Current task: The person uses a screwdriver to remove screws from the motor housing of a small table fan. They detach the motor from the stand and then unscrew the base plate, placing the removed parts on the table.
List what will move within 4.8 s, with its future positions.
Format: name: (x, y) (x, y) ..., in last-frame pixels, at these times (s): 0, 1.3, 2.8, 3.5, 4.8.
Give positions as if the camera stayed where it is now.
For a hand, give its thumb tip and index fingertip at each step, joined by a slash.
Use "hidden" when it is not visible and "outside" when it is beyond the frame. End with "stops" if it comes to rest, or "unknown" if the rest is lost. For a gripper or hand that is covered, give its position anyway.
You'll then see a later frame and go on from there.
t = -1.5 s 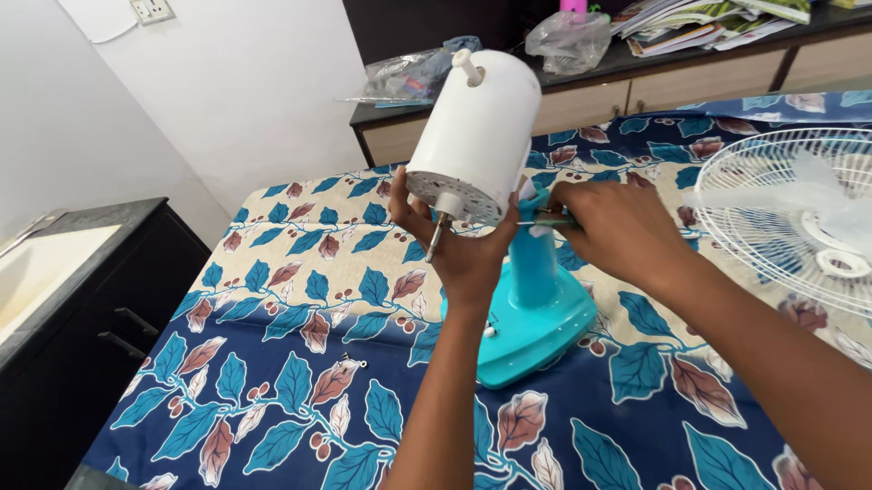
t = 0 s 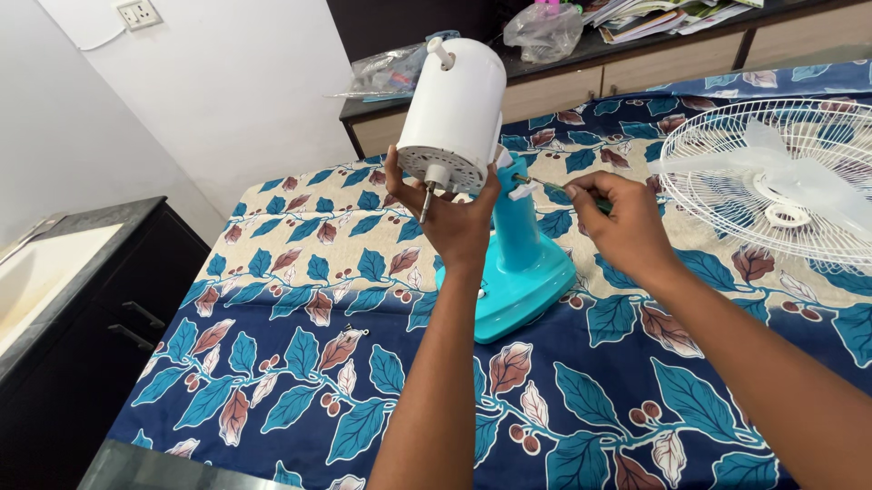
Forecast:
green-handled screwdriver: (570, 192) (553, 192) (529, 204) (556, 198) (518, 309)
left hand: (496, 170)/(393, 150) (496, 173)/(392, 151) (492, 178)/(386, 164) (495, 193)/(376, 164) (356, 352)/(348, 333)
right hand: (569, 194)/(565, 195) (560, 199)/(545, 215) (515, 222)/(516, 182) (539, 204)/(530, 191) (500, 310)/(498, 313)

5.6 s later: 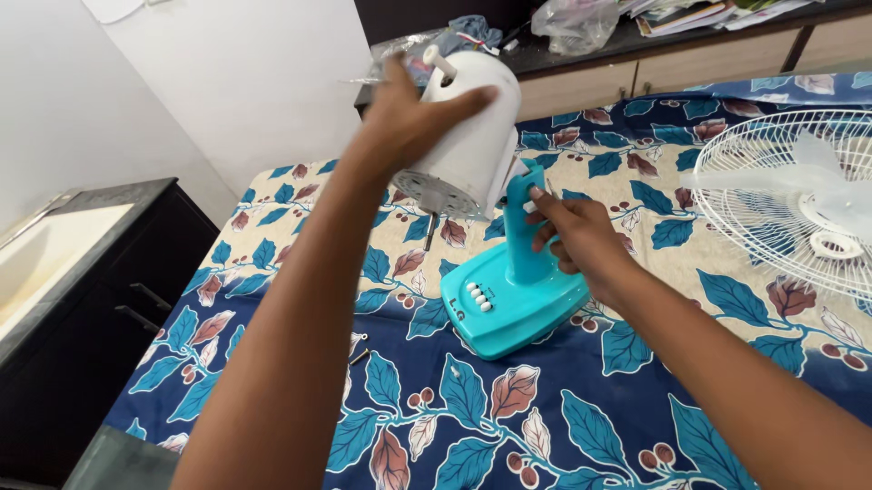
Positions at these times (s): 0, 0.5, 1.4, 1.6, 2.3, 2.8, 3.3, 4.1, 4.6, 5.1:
white fan motor housing: (461, 136) (449, 150) (437, 266) (450, 271) stops
green-handled screwdriver: hidden hidden (576, 206) (572, 197) (567, 221) (576, 218) (579, 199) (583, 215) (582, 205) (542, 237)
left hand: (482, 96)/(410, 49) (485, 130)/(416, 99) (399, 253)/(421, 248) (407, 262)/(432, 253) stops
right hand: (538, 194)/(531, 226) (559, 197)/(560, 188) (559, 201)/(552, 181) (530, 209)/(544, 207) (544, 210)/(547, 206) (562, 202)/(543, 191) (537, 204)/(546, 199) (548, 204)/(548, 200) (546, 188)/(556, 182) (550, 228)/(532, 226)

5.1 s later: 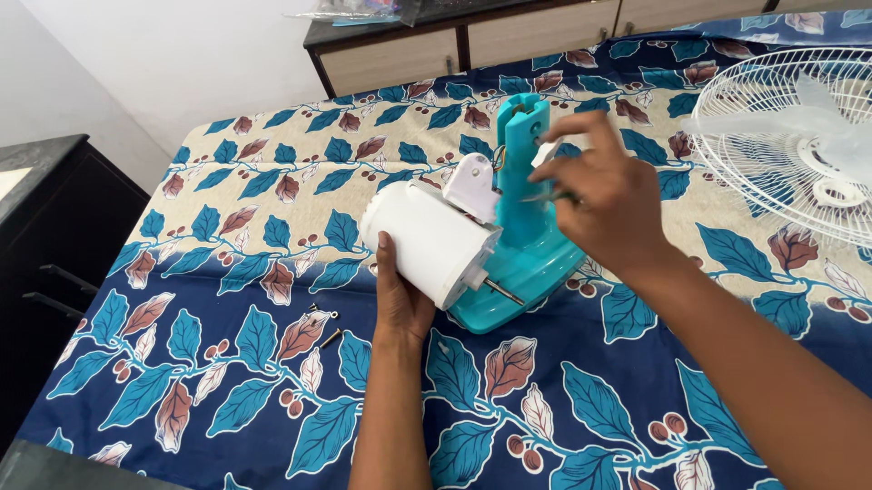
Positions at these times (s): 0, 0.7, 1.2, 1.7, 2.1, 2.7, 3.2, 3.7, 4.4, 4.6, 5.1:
white fan motor housing: (431, 242) (432, 243) (431, 244) (414, 223) (430, 242) (431, 239) (420, 246) (416, 260) (435, 173) (431, 166) (437, 163)
teal fan stand with black base plate: (525, 240) (525, 240) (525, 240) (525, 240) (525, 240) (525, 240) (525, 230) (528, 222) (662, 159) (723, 134) (696, 133)
green-handled screwdriver: (553, 196) (559, 202) (575, 183) (437, 290) (286, 347) (618, 216) hidden hidden hidden hidden hidden
white wing knob screw: (544, 155) (547, 150) (552, 154) (428, 277) (372, 314) (305, 360) stops
left hand: (382, 237)/(414, 227) (381, 237)/(415, 227) (383, 237)/(416, 228) (381, 239)/(425, 225) (384, 239)/(417, 220) (383, 237)/(419, 220) (360, 247)/(402, 221) (352, 268)/(397, 219) (383, 148)/(423, 144) (398, 136)/(419, 148) (426, 133)/(393, 150)
right hand: (563, 184)/(542, 182) (580, 157)/(547, 150) (544, 168)/(553, 146) (419, 299)/(403, 266) (299, 348)/(294, 335) (594, 199)/(591, 210) (590, 239)/(580, 249) (552, 273)/(554, 268) (667, 179)/(697, 164) (695, 178)/(754, 145) (646, 196)/(722, 147)

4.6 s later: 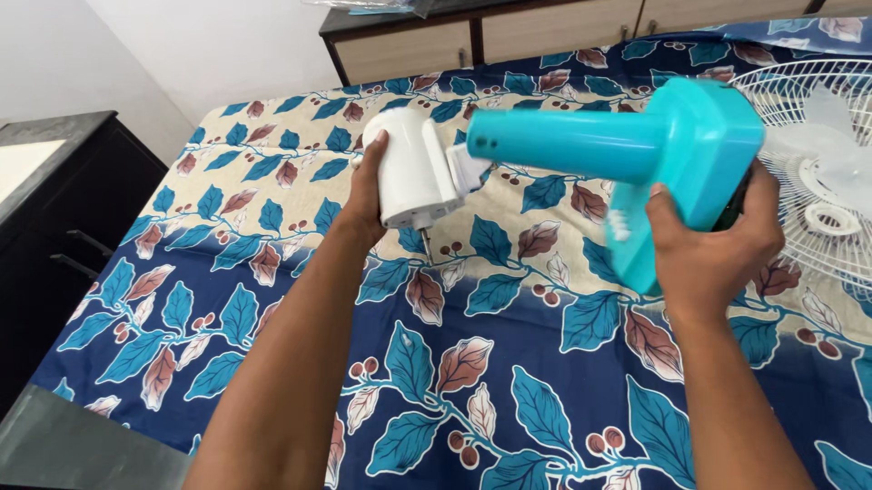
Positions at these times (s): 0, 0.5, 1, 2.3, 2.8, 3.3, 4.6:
teal fan stand with black base plate: (654, 163) (630, 160) (597, 163) (529, 160) (541, 157) (543, 153) (553, 153)
green-handled screwdriver: hidden hidden (635, 201) (620, 213) (586, 252) (573, 268) (557, 254)
left hand: (380, 137)/(408, 148) (413, 134)/(386, 148) (424, 141)/(398, 151) (497, 203)/(488, 190) (514, 219)/(504, 196) (517, 218)/(514, 201) (525, 222)/(519, 196)
right hand: (657, 200)/(716, 172) (610, 213)/(682, 171) (573, 228)/(628, 172) (624, 223)/(623, 209) (572, 257)/(570, 243) (561, 271)/(558, 262) (561, 266)/(561, 255)

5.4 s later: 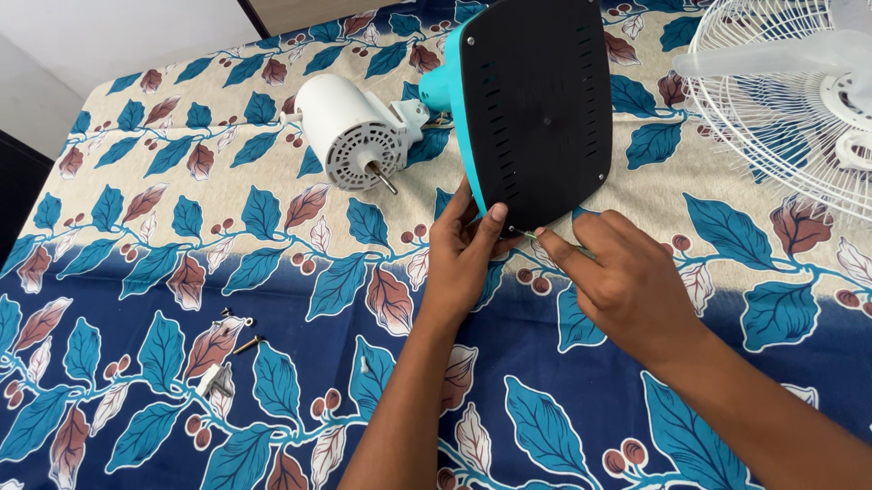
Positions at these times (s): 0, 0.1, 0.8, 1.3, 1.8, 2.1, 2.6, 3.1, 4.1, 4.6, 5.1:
teal fan stand with black base plate: (529, 113) (528, 113) (551, 120) (528, 115) stops
green-handled screwdriver: (548, 240) (544, 239) (550, 266) (550, 275) (578, 241) (572, 245) (570, 240) (567, 242) (545, 235) stops
left hand: (501, 205)/(487, 166) (500, 204)/(486, 165) (528, 221)/(500, 167) (504, 206)/(477, 171) (491, 199)/(483, 173) stops
right hand: (580, 265)/(541, 230) (576, 262)/(541, 230) (584, 256)/(557, 250) (569, 296)/(548, 252) (565, 247)/(564, 239) (556, 252)/(553, 239) (560, 253)/(554, 228) (555, 256)/(559, 234) (556, 250)/(560, 238) stops

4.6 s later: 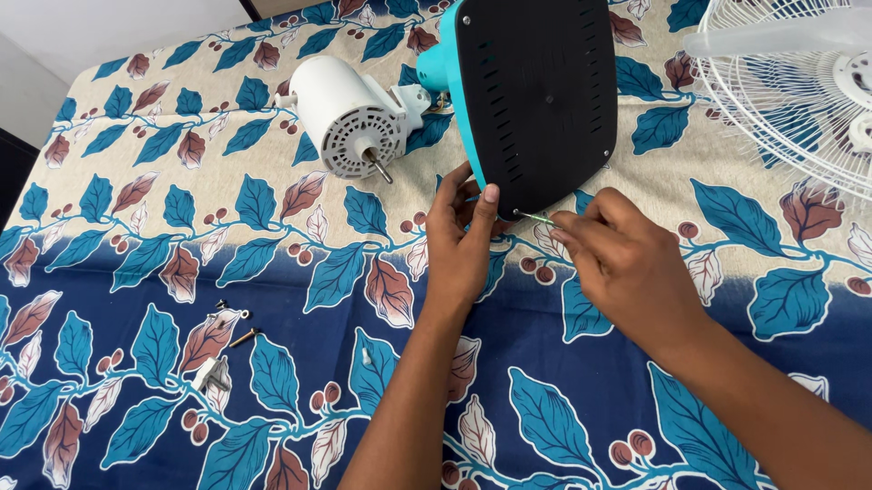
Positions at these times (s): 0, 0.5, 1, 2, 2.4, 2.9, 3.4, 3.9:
green-handled screwdriver: (546, 220) (547, 222) (558, 224) (556, 222) (550, 219) (583, 229) (581, 228) (551, 219)

